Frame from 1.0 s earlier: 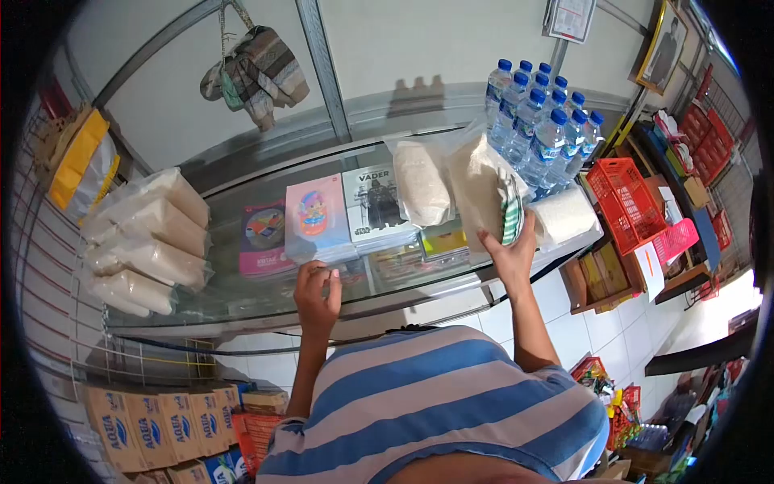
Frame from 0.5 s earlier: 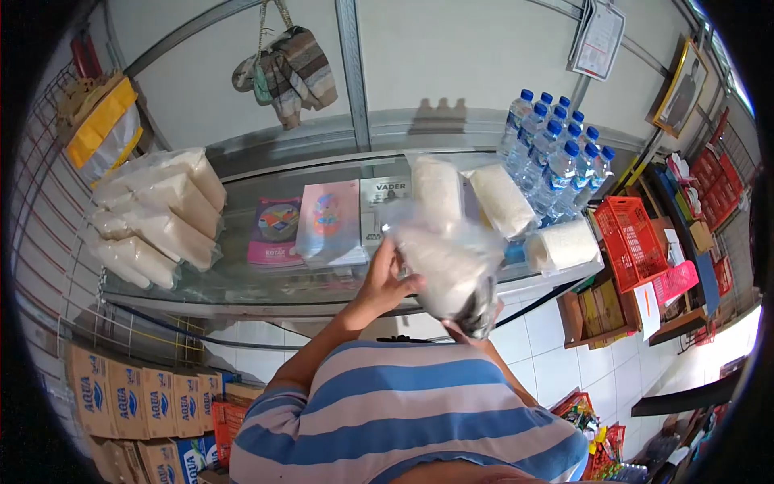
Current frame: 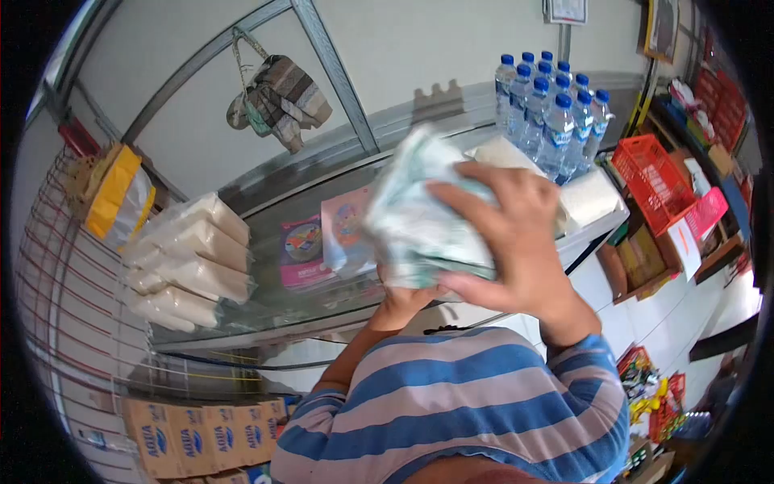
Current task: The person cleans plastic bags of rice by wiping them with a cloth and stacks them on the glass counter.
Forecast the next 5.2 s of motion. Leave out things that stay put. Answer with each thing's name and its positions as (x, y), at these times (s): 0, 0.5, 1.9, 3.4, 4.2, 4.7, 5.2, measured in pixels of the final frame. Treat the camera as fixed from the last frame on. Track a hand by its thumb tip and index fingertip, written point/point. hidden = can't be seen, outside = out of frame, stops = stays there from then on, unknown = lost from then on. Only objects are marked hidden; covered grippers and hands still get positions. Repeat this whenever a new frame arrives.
clear plastic bag of rice: (389, 257) (426, 260) (233, 311) (202, 308) stops
green and white striped cloth: (433, 215) (490, 232) (463, 239) (463, 239) (463, 239) (456, 240) (497, 232)
left hand: (453, 277)/(407, 232) (450, 282)/(414, 245) (256, 322)/(231, 303) (235, 325)/(207, 323) (231, 326)/(216, 330) (376, 283)/(373, 273) (443, 188)/(421, 192)
right hand: (438, 276)/(450, 190) (482, 271)/(499, 228) (356, 294)/(336, 265) (194, 381)/(191, 368) (254, 397)/(227, 366) (450, 253)/(454, 245) (495, 242)/(499, 223)

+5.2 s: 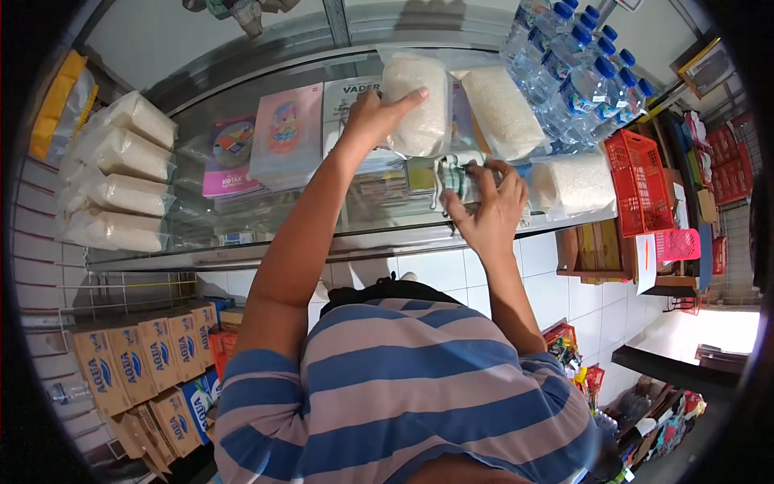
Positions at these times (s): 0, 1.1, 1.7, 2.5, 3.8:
green and white striped cloth: (466, 181) (492, 188) (456, 226) (578, 43) (434, 200)
clear plastic bag of rice: (416, 104) (414, 147) (381, 157) (373, 143) (353, 162)
left hand: (411, 109)/(381, 106) (413, 171)/(380, 129) (381, 168)/(345, 132) (383, 198)/(339, 152) (340, 225)/(277, 170)
right hand: (460, 196)/(473, 174) (518, 182)/(522, 172) (463, 144)/(465, 131) (666, 148)/(638, 98) (422, 202)/(425, 161)

